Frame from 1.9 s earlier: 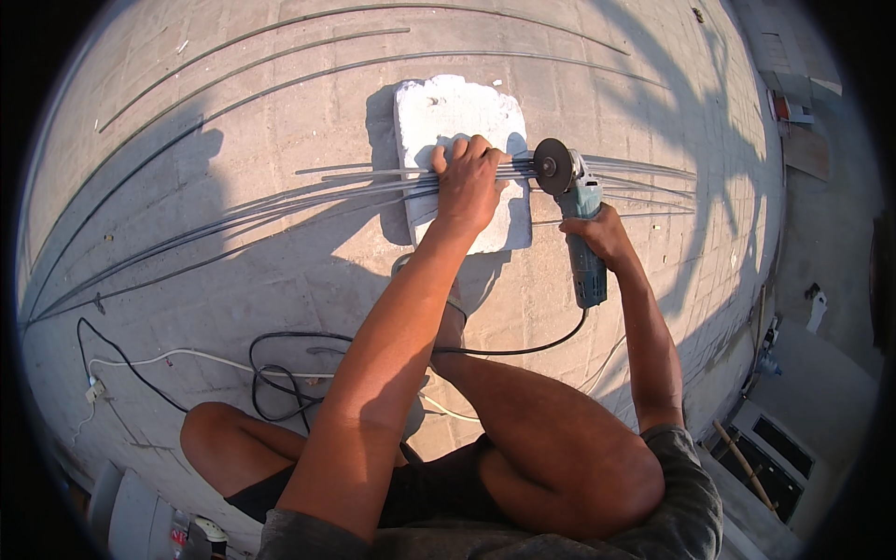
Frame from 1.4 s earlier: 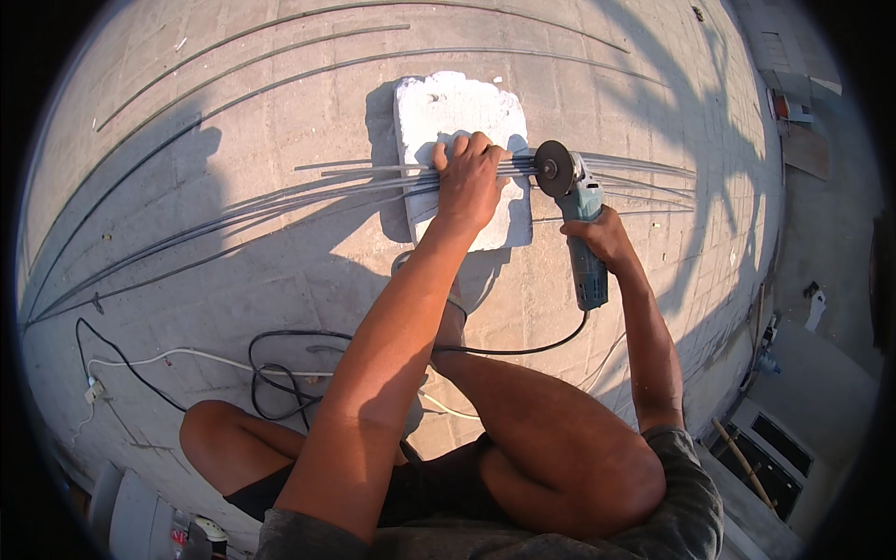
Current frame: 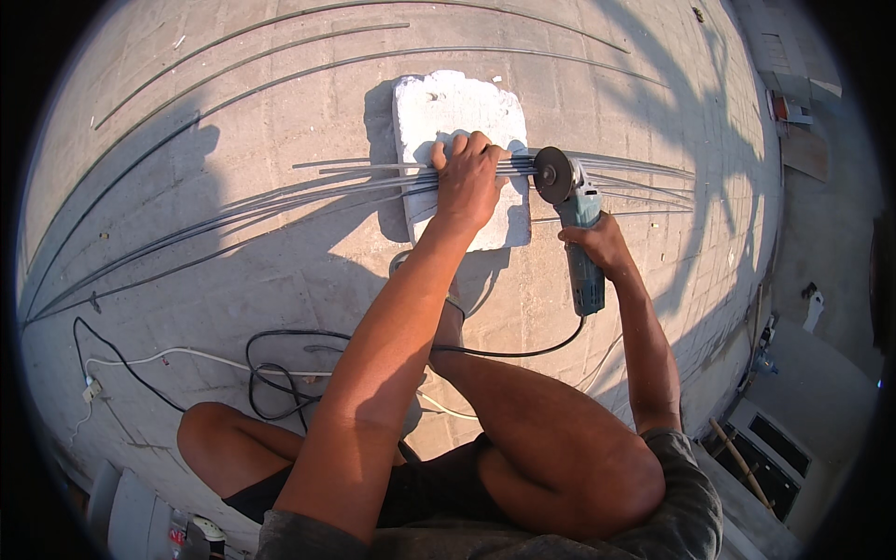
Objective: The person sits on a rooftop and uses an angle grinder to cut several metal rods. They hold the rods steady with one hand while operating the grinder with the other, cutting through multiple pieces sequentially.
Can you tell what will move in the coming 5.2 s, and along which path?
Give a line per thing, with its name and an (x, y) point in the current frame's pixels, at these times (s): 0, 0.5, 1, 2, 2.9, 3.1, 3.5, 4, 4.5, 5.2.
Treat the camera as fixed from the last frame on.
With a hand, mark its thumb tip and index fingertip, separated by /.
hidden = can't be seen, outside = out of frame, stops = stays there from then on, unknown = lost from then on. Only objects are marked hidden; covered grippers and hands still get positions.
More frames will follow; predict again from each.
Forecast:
teal angle grinder: (578, 224) (578, 221) (578, 211) (579, 216) (577, 209) (577, 204) (579, 216) (580, 219) (578, 205) (578, 213)
right hand: (563, 235)/(573, 228) (563, 232)/(572, 225) (562, 223)/(572, 216) (564, 228)/(573, 222) (562, 220)/(572, 213) (562, 214)/(572, 208) (564, 227)/(572, 222) (563, 230)/(573, 224) (564, 217)/(572, 213) (563, 225)/(572, 218)

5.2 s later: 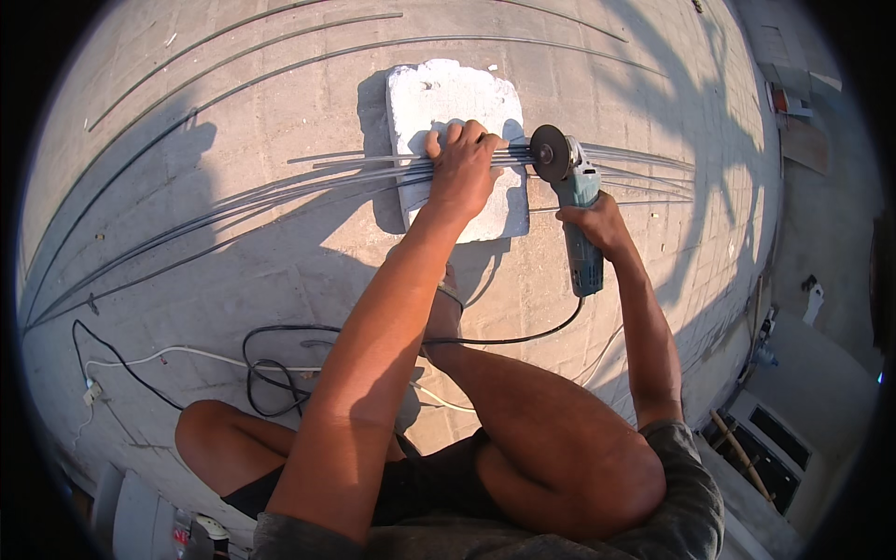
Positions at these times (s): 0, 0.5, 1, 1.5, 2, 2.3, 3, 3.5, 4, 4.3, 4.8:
teal angle grinder: (577, 203) (575, 203) (576, 204) (576, 210) (596, 218) (594, 224) (579, 226) (561, 226) stops
thin metal rod: hidden hidden hidden hidden hidden (478, 154) (433, 157) (435, 159) (434, 157) (434, 156) (422, 153)
left hand: (498, 171)/(504, 148) (492, 178)/(503, 148) (489, 177)/(503, 148) (491, 179)/(503, 149) (471, 171)/(465, 135) (376, 152)/(360, 135) (375, 157)/(341, 177) (374, 157)/(334, 171) (376, 157)/(336, 171) (376, 156)/(338, 172) (333, 147)/(304, 162)
right hand: (562, 215)/(571, 208) (560, 214)/(569, 207) (561, 216)/(569, 211) (562, 220)/(567, 216) (578, 226)/(580, 222) (579, 231)/(581, 227) (565, 235)/(570, 230) (547, 237)/(555, 231) (547, 235)/(555, 233) (547, 236)/(554, 232) (549, 233)/(557, 225)

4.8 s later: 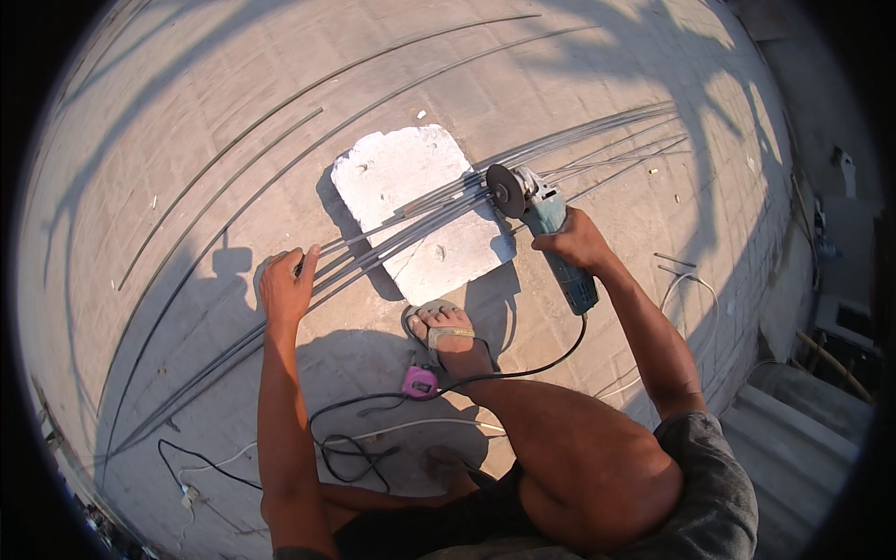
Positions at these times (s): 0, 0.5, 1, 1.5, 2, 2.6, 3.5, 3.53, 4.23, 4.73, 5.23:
teal angle grinder: (549, 224) (547, 222) (543, 218) (545, 212) (550, 206) (546, 202) (550, 203) (550, 202) (549, 202) stops
thin metal rod: (392, 223) (395, 223) (428, 197) (434, 195) (437, 196) (437, 199) (439, 199) (439, 199) (441, 197) stops
left hand: (317, 249)/(301, 268) (329, 240)/(321, 238) (402, 210)/(400, 207) (410, 207)/(408, 207) (413, 214)/(412, 211) (415, 211)/(413, 211) (412, 213)/(413, 213) (413, 214)/(414, 213) (418, 216)/(413, 211) (419, 212)/(415, 208) (417, 207)/(414, 207)
right hand: (538, 245)/(549, 230) (535, 242)/(546, 228) (532, 240)/(544, 225) (533, 234)/(544, 218) (538, 224)/(550, 208) (535, 222)/(548, 208) stops

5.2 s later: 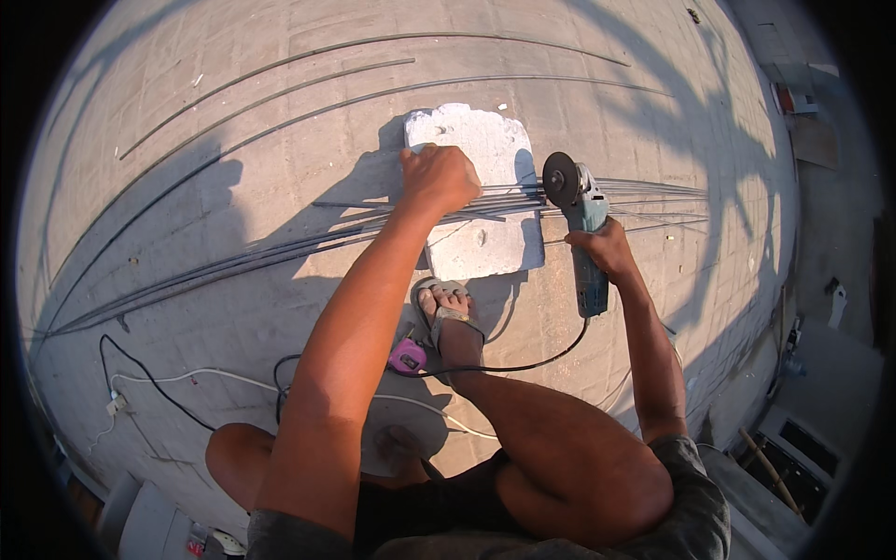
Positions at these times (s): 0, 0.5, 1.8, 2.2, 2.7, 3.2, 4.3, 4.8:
teal angle grinder: (585, 223) (594, 225) (589, 225) (590, 225) (588, 222) (596, 226) (585, 243) (583, 243)
right hand: (571, 238)/(579, 230) (577, 238)/(585, 231) (573, 239)/(581, 232) (574, 238)/(583, 231) (574, 237)/(582, 231) (578, 238)/(585, 235) (571, 259)/(581, 251) (567, 257)/(576, 250)

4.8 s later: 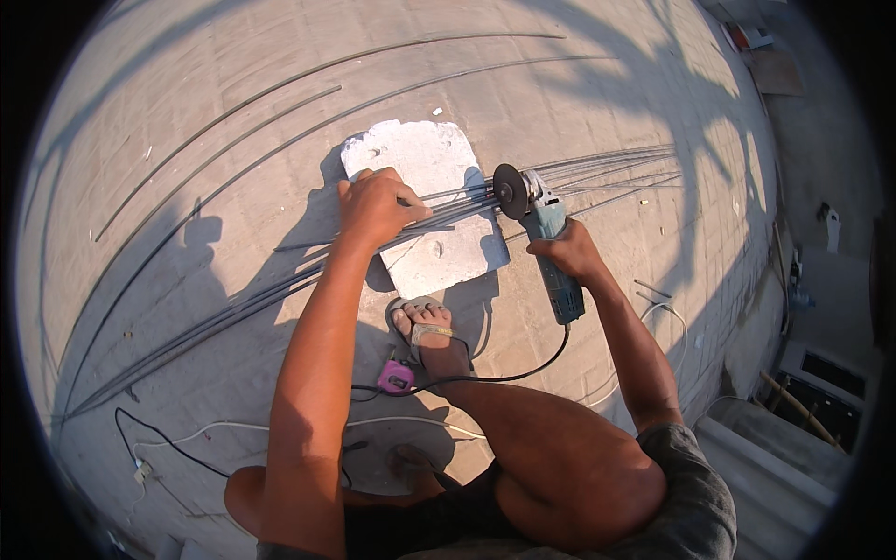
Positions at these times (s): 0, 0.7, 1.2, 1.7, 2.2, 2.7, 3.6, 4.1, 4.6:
teal angle grinder: (546, 230) (544, 231) (544, 234) (542, 235) (561, 237) (591, 238) (570, 263) (388, 237) (158, 314)
left hand: (424, 217)/(416, 213) (425, 219)/(416, 214) (426, 217)/(416, 211) (425, 218)/(414, 213) (423, 205)/(411, 204) (484, 306)/(474, 289) (537, 329)/(528, 311) (443, 306)/(387, 262) (227, 312)/(225, 314)
right hand: (532, 248)/(542, 238) (534, 249)/(544, 239) (536, 251)/(546, 241) (533, 252)/(544, 242) (547, 250)/(553, 246) (582, 214)/(572, 217) (600, 202)/(581, 202) (403, 209)/(401, 194) (374, 340)/(352, 309)

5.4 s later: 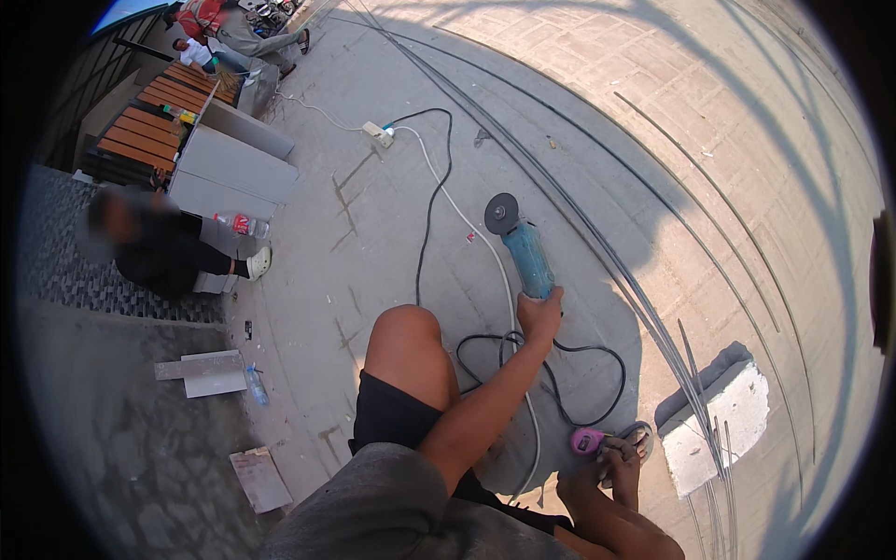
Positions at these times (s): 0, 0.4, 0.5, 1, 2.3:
teal angle grinder: (522, 249) (532, 261) stops
left hand: (561, 288)/(542, 294) (565, 299)/(538, 307) (561, 301)/(531, 307) (568, 309)/(530, 311) (330, 180)/(335, 191)
right hand: (607, 451)/(606, 443) (606, 451)/(604, 444) (602, 450)/(601, 444) (609, 445)/(605, 447) (620, 372)/(619, 378)

